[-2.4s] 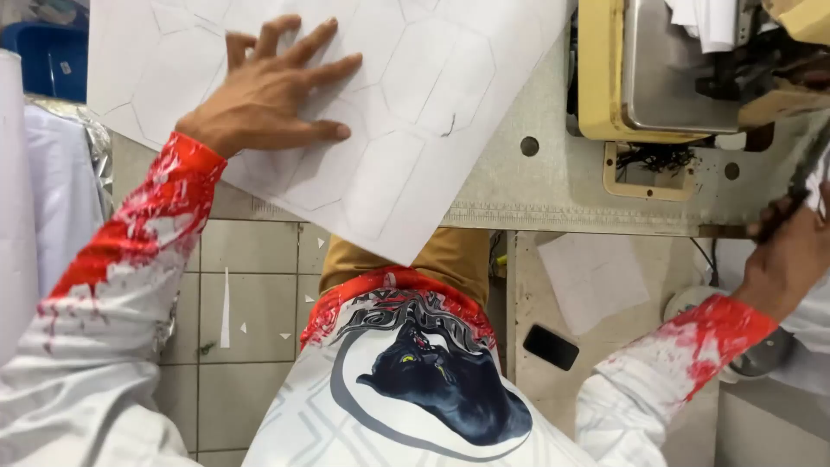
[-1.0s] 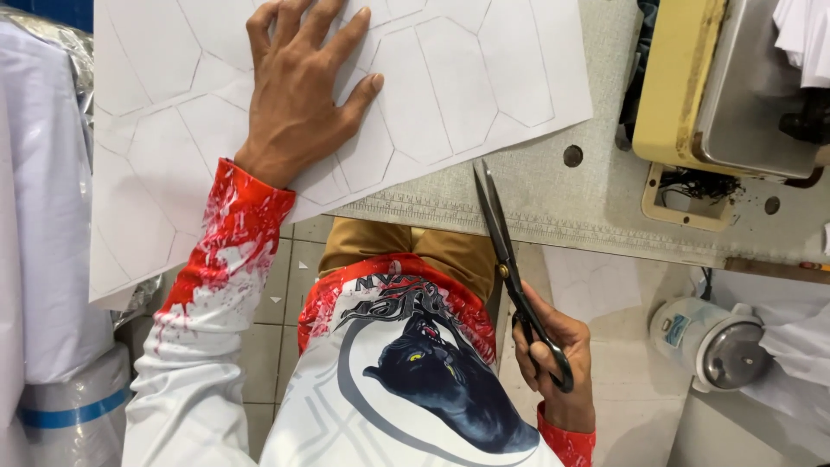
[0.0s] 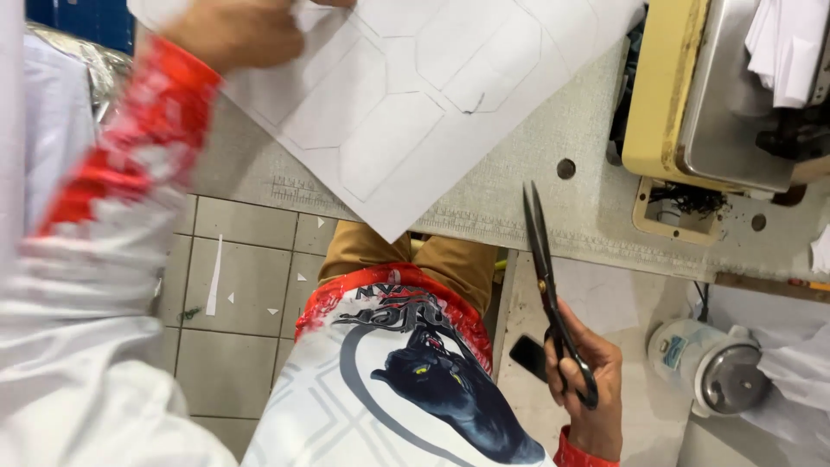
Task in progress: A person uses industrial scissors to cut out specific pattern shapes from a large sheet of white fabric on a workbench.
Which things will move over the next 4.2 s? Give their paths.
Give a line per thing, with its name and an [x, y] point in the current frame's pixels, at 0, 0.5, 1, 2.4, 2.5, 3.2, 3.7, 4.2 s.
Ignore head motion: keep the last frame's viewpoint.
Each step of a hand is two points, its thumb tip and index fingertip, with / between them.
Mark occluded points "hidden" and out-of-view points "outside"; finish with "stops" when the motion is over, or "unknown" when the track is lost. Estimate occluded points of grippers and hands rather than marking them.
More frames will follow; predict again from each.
white fabric sheet with traced patterns: [361, 111] [384, 107] [291, 68] [294, 104] [295, 103] [301, 107] [298, 118] [289, 134]
large black scissors: [550, 296] [506, 288] [510, 285] [490, 253] [492, 250] [496, 248] [494, 260] [493, 262]
right hand: [563, 361]/[563, 300] [539, 358]/[519, 293] [534, 351]/[524, 292] [502, 323]/[496, 263] [504, 321]/[498, 258] [503, 319]/[503, 257] [496, 332]/[504, 273] [500, 339]/[507, 278]

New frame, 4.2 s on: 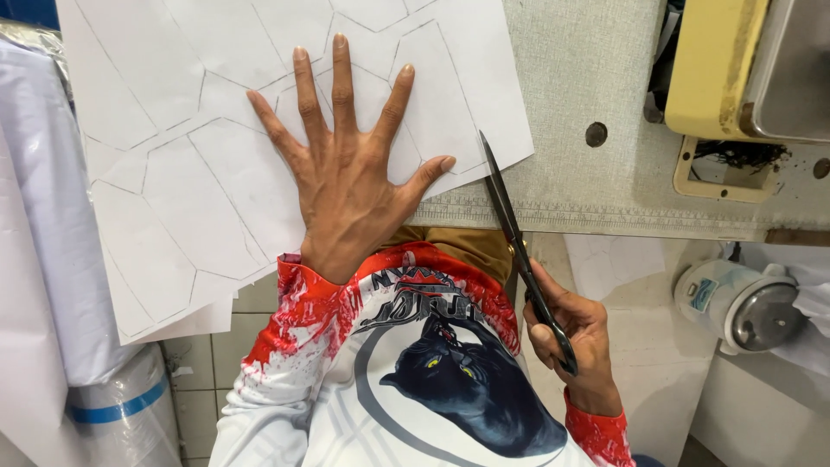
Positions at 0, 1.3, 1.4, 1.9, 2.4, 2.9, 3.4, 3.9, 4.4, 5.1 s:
white fabric sheet with traced patterns: [272, 136] [271, 133] [271, 137] [275, 122] [276, 120] [279, 121] [278, 116] [279, 120] [283, 119] [283, 127]
large black scissors: [519, 248] [518, 248] [519, 249] [519, 244] [515, 233] [515, 235] [507, 224] [504, 210] [503, 212] [502, 199]
left hand: [461, 160]/[413, 61] [459, 159]/[411, 61] [460, 160]/[411, 61] [463, 161]/[413, 61] [462, 164]/[413, 63] [463, 164]/[415, 66] [462, 173]/[417, 73] [465, 176]/[421, 79] [466, 178]/[420, 81] [468, 186]/[424, 88]
right hand: [533, 333]/[535, 262] [532, 335]/[537, 267] [532, 334]/[538, 266] [532, 330]/[538, 264] [527, 316]/[530, 250] [528, 320]/[531, 253] [519, 310]/[527, 246] [517, 297]/[523, 232] [512, 300]/[521, 236] [512, 288]/[518, 220]

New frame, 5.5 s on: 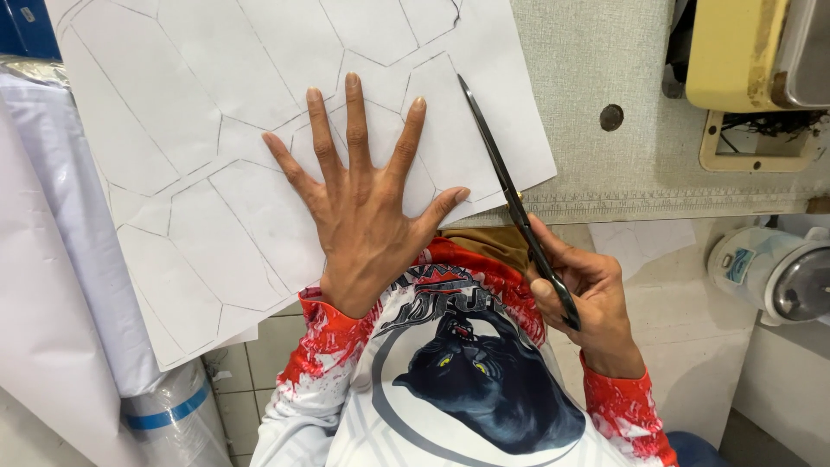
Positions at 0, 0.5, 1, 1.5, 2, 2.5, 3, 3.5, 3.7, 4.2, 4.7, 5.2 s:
white fabric sheet with traced patterns: [285, 149] [289, 151] [287, 148] [288, 146] [302, 126] outside outside outside outside [459, 99] [472, 114] [473, 121]
large black scissors: [514, 198] [511, 194] [509, 191] [505, 189] [509, 193] [573, 226] [582, 244] [589, 214] [594, 194] [587, 215] [580, 246] [527, 288]
left hand: [476, 190]/[422, 97] [476, 196]/[424, 103] [475, 197]/[426, 103] [474, 201]/[426, 107] [470, 205]/[423, 105] [336, 11]/outside outside [443, 155]/[463, 47] [523, 141]/[545, 35] [383, 213]/[356, 66] [417, 202]/[383, 97] [420, 191]/[386, 102]
right hand: [530, 285]/[532, 218] [528, 280]/[528, 214] [523, 276]/[524, 211] [517, 271]/[524, 207] [526, 277]/[528, 210] [579, 287]/[583, 222] [593, 324]/[595, 252] [590, 306]/[603, 222] [587, 282]/[608, 211] [586, 288]/[601, 226] [601, 328]/[599, 259] [592, 367]/[547, 295]

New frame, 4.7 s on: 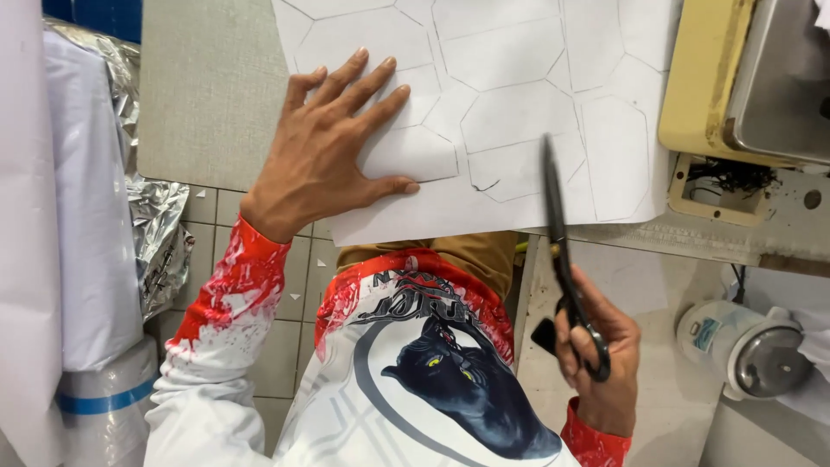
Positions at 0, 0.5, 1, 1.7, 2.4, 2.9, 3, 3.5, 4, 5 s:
white fabric sheet with traced patterns: [480, 117] [480, 122] [484, 128] [487, 125] [475, 110] [470, 102] [467, 105] [467, 93] [475, 86] [471, 100]
large black scissors: [559, 253] [506, 285] [500, 291] [490, 283] [493, 273] [491, 254] [492, 250] [488, 225] [475, 199] [508, 271]
left hand: [419, 188]/[407, 90] [424, 177]/[408, 94] [405, 208]/[426, 122] [453, 209]/[447, 156] [453, 207]/[447, 170] [449, 207]/[447, 170] [449, 206]/[446, 171] [453, 205]/[448, 167] [455, 199]/[450, 167] [427, 177]/[407, 113]
right hand: [570, 328]/[574, 270] [557, 361]/[523, 297] [552, 364]/[518, 306] [526, 357]/[507, 299] [506, 356]/[509, 294] [501, 337]/[506, 276] [505, 331]/[507, 272] [503, 304]/[503, 248] [483, 279]/[492, 222] [536, 352]/[528, 289]

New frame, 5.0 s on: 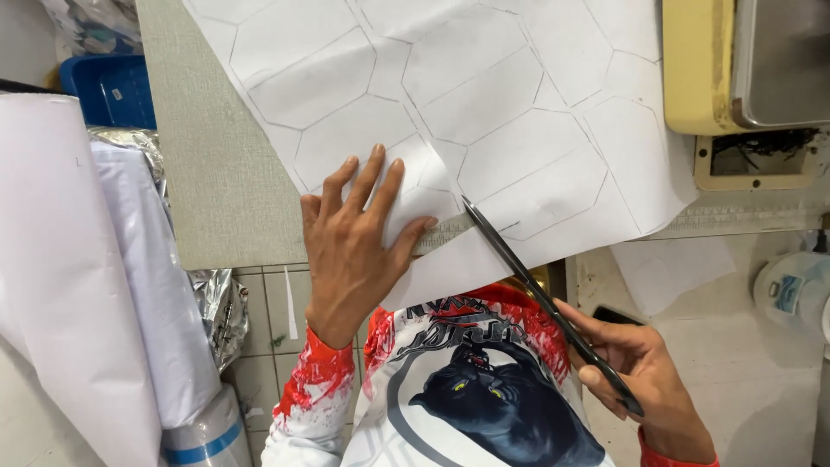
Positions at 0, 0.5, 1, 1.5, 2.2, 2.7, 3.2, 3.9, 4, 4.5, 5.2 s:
white fabric sheet with traced patterns: [460, 136] [469, 175] [470, 171] [468, 166] [465, 167] [463, 166] [468, 168] [461, 166] [463, 163] [462, 162] [467, 151]
large black scissors: [536, 289] [500, 284] [492, 272] [485, 264] [473, 246] [467, 237] [462, 227] [454, 210] [449, 206] [444, 193] [435, 189]
left hand: [434, 217]/[401, 163] [452, 277]/[424, 229] [410, 234]/[402, 201] [419, 243]/[380, 143] [422, 253]/[388, 160] [429, 260]/[394, 168] [433, 271]/[401, 179] [437, 284]/[409, 197] [438, 283]/[410, 199] [438, 290]/[414, 206] [381, 206]/[343, 42]
right hand: [579, 371]/[561, 303] [540, 364]/[522, 297] [522, 362]/[514, 292] [512, 348]/[505, 280] [496, 325]/[493, 263] [491, 313]/[489, 251] [487, 304]/[484, 243] [478, 284]/[475, 224] [470, 279]/[470, 218] [464, 265]/[461, 206] [451, 258]/[456, 198]

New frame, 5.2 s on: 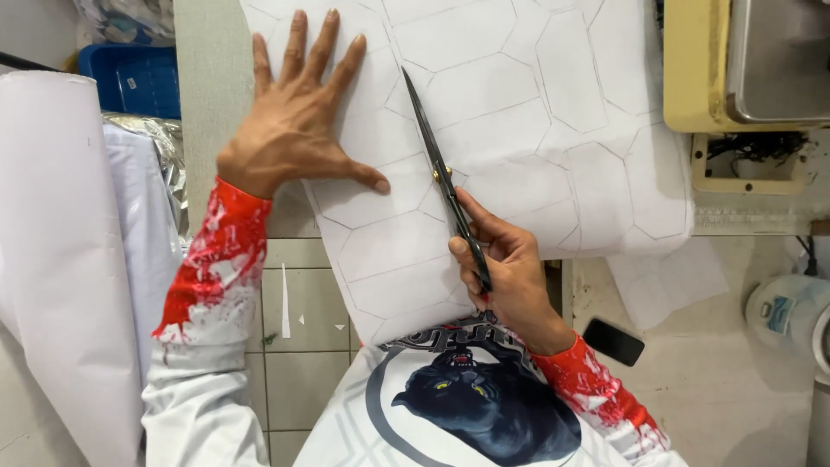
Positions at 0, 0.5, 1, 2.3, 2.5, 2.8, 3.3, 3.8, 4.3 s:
large black scissors: [441, 175] [447, 202] [445, 204] [434, 178] [434, 179] [430, 169] [427, 160] [426, 152] [426, 151]
left hand: [388, 189]/[362, 32] [401, 235]/[375, 82] [407, 247]/[379, 97] [416, 276]/[392, 137] [414, 278]/[391, 141] [416, 286]/[396, 150] [417, 293]/[399, 160] [419, 298]/[404, 175] [419, 297]/[405, 174]
right hand: [453, 242]/[460, 186] [460, 272]/[464, 216] [456, 274]/[462, 217] [444, 244]/[450, 192] [443, 245]/[449, 192] [442, 236]/[445, 183] [440, 226]/[443, 174] [439, 213]/[440, 164] [431, 219]/[439, 161]

